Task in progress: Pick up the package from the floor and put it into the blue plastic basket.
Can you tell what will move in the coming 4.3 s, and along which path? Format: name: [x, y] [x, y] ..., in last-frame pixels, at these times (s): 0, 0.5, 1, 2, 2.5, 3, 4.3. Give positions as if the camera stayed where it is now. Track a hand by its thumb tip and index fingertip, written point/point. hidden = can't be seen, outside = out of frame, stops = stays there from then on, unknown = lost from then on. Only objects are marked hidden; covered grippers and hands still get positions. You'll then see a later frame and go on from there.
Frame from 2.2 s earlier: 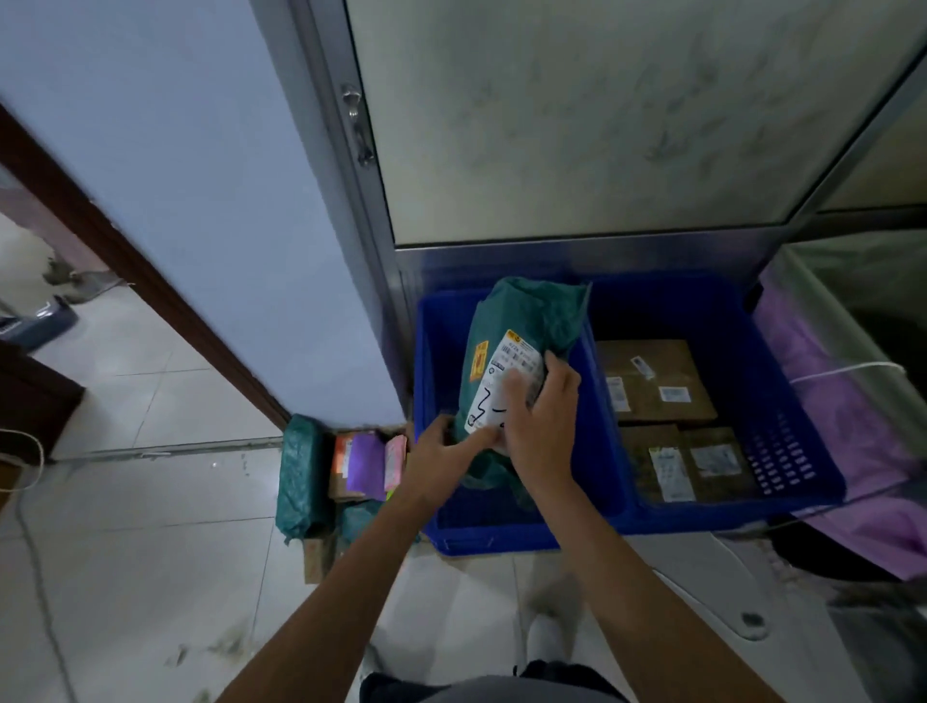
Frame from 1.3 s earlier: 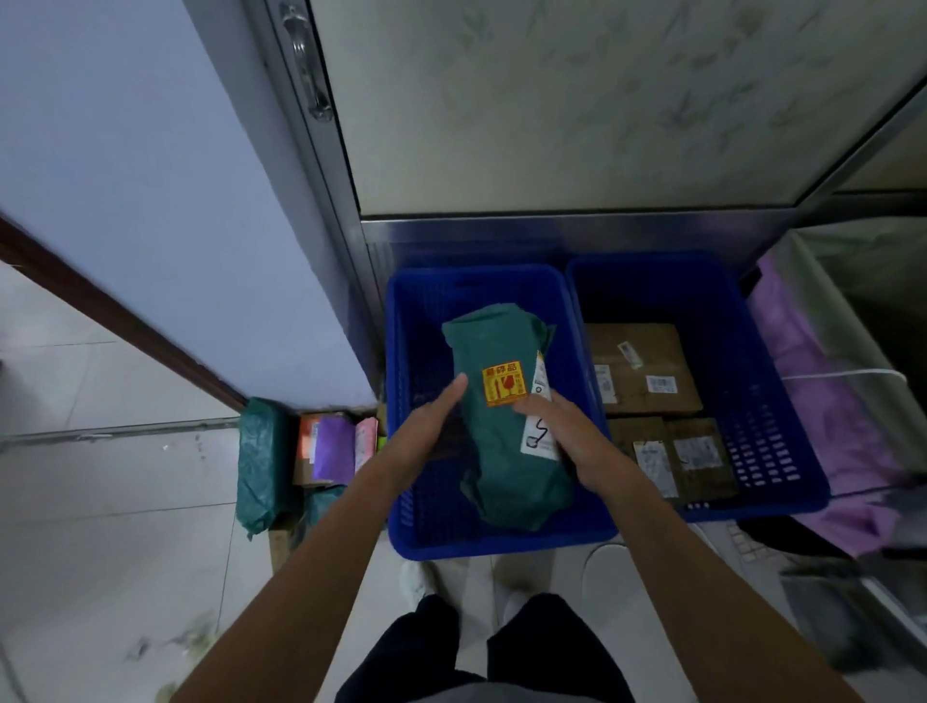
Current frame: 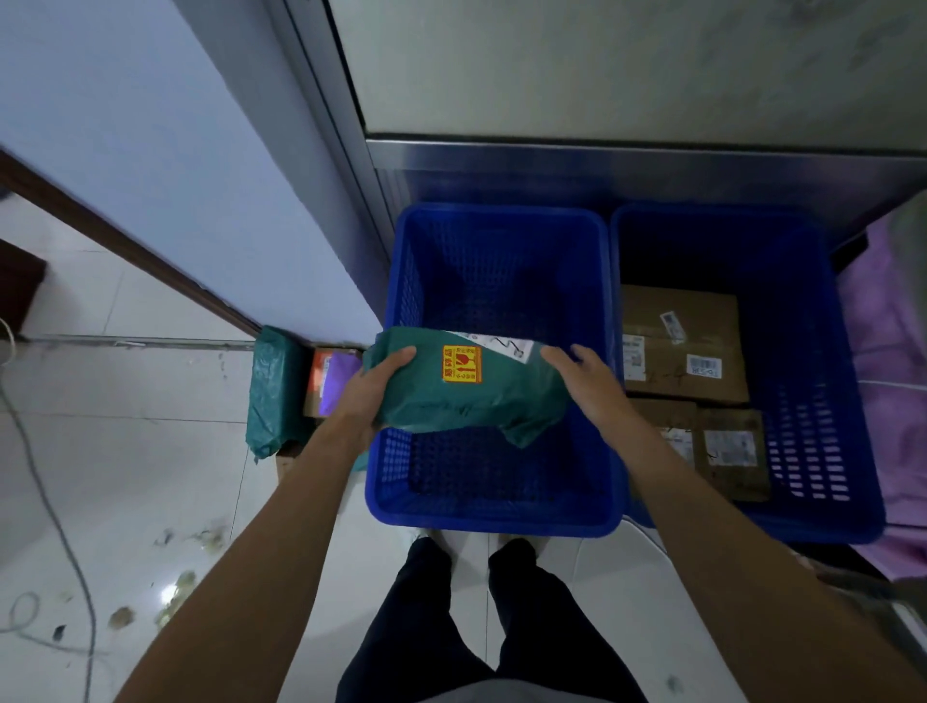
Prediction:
green mailer with white label and yellow sticker: [466, 383] [489, 408] [481, 442] [464, 467] [465, 459] [470, 471] [470, 471]
left hand: [419, 350]/[413, 356] [449, 396]/[446, 401] [438, 441]/[438, 432] [422, 475]/[416, 437] [432, 484]/[421, 450] [449, 467]/[440, 469] [158, 556]/[172, 556]
right hand: [542, 345]/[566, 345] [564, 377]/[539, 388] [530, 449]/[521, 442] [497, 470]/[504, 472] [498, 472]/[511, 478] [541, 460]/[558, 473] [319, 527]/[336, 540]

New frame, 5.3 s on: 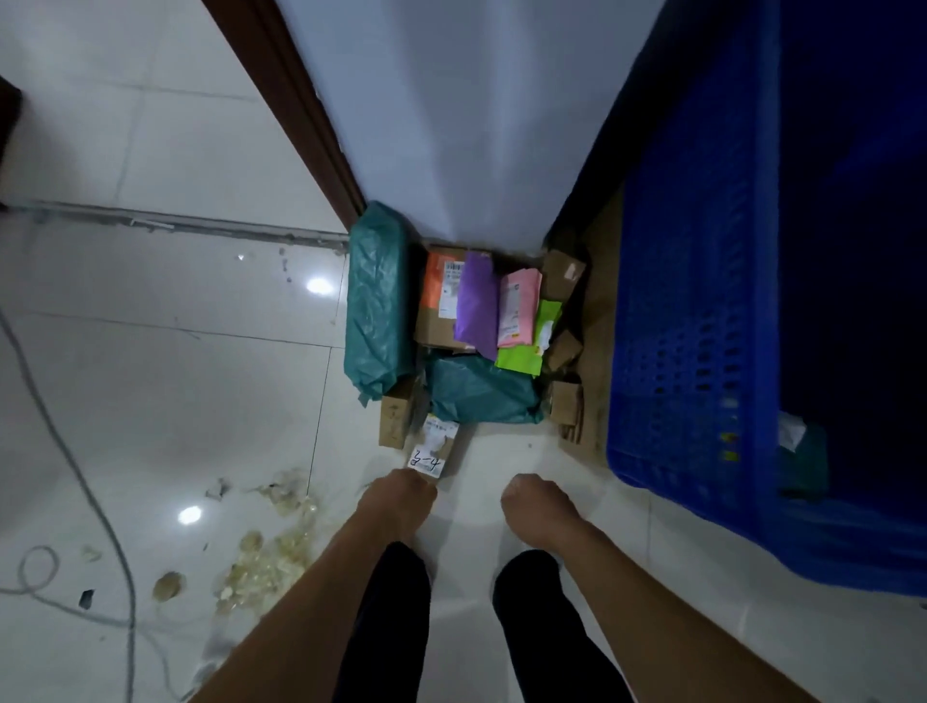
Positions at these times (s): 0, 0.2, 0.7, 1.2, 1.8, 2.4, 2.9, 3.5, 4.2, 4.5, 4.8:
small cardboard box marked 3-4: [432, 448] [432, 448] [439, 451] [468, 464] [675, 505] outside outside outside [907, 459] [867, 458] [864, 459]
left hand: [427, 483]/[422, 488] [417, 480]/[419, 471] [430, 472]/[422, 456] [455, 491]/[449, 476] [650, 638]/[664, 616] outside outside outside [880, 433]/[852, 399] [839, 467]/[818, 417] [858, 491]/[835, 410]
right hand: [515, 496]/[511, 504] [473, 478]/[474, 483] [448, 465]/[447, 459] [483, 489]/[475, 479] [733, 543]/[695, 514] unknown

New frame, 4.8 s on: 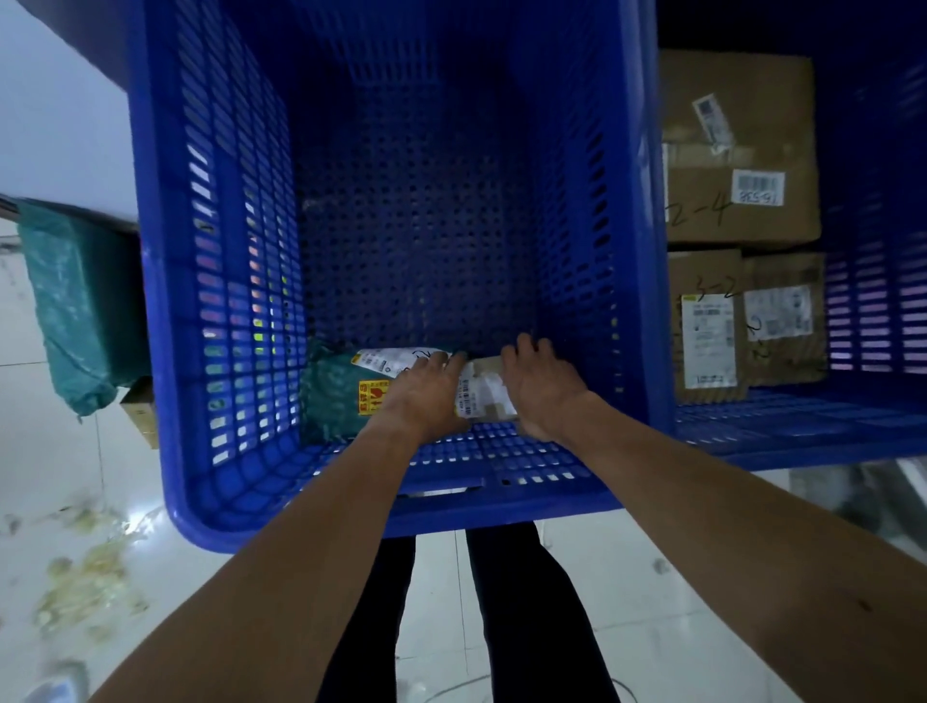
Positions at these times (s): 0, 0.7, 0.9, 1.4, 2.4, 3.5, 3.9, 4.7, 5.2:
small cardboard box marked 4-2 with yellow sticker: [142, 413] [142, 413] [142, 413] [142, 413] [142, 413] [142, 413] [142, 413] [142, 441] outside
left hand: [467, 423]/[461, 349] [459, 389]/[467, 353] [457, 387]/[467, 358] [461, 403]/[468, 357] [187, 666]/[178, 534] outside [82, 506]/[88, 490] [151, 479]/[136, 446] outside
right hand: [527, 423]/[515, 353] [515, 402]/[507, 362] [512, 392]/[504, 357] [502, 407]/[513, 347] [429, 653]/[460, 569] outside [98, 503]/[122, 495] [161, 467]/[165, 447] outside

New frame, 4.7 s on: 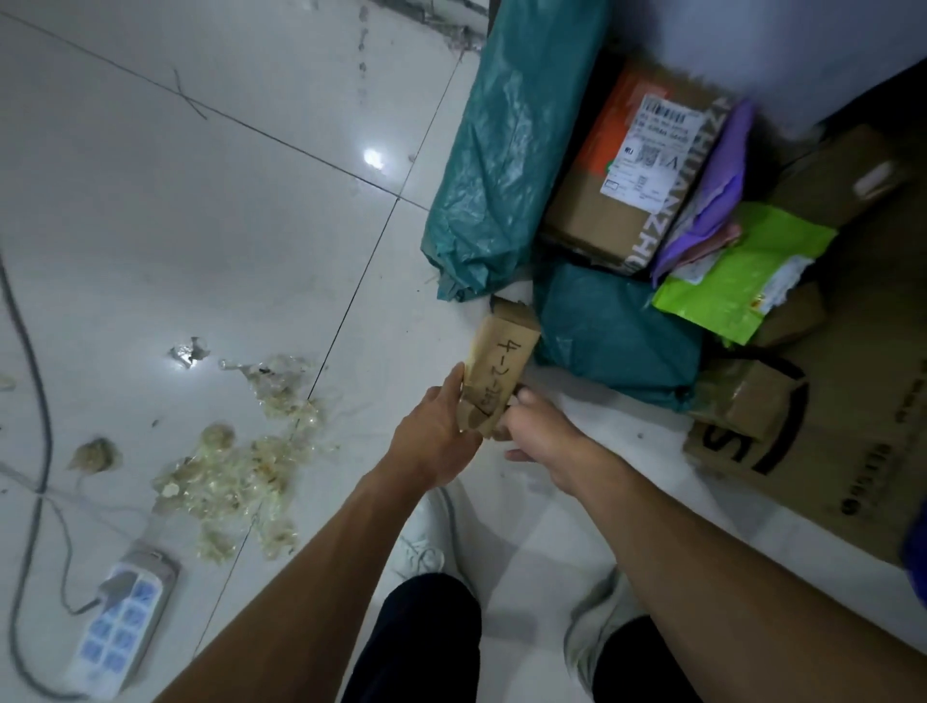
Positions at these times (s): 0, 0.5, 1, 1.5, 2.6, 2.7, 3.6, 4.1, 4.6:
small cardboard box marked 4-2 with yellow sticker: [497, 367] outside hidden hidden hidden hidden hidden outside outside
left hand: [481, 429]/[465, 362] outside/[731, 431] unknown
right hand: [497, 418]/[489, 382] outside/[835, 698] unknown

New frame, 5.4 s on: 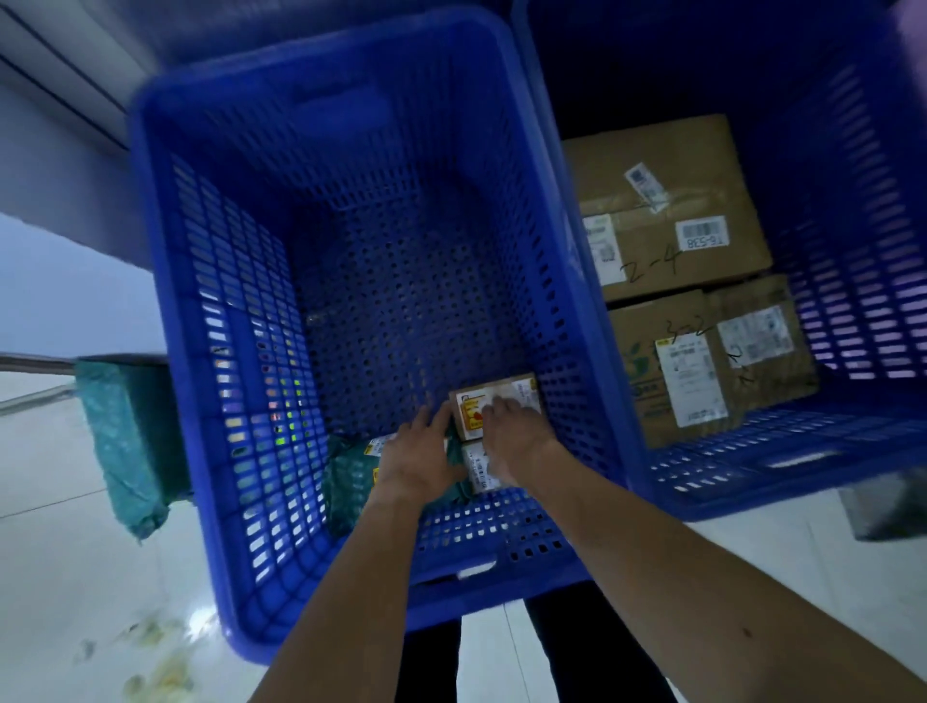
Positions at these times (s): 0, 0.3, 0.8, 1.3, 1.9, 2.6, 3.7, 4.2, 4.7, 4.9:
flat plain green mailer: [242, 507] [242, 507] [242, 507] [242, 507] [242, 507] [242, 507] [285, 466] [267, 509] [219, 538] [164, 573]
left hand: [466, 466]/[446, 396] [475, 507]/[437, 429] [439, 656]/[390, 553] outside outside outside/[128, 658] [248, 492]/[253, 490] [224, 527]/[231, 533] [157, 556]/[164, 558] [84, 608]/[96, 606]
right hand: [493, 446]/[490, 394] [500, 492]/[506, 438] [489, 598]/[488, 518] outside outside [201, 693]/[239, 663] [289, 472]/[326, 453] [284, 502]/[315, 487] [242, 546]/[273, 545] [194, 583]/[222, 575]

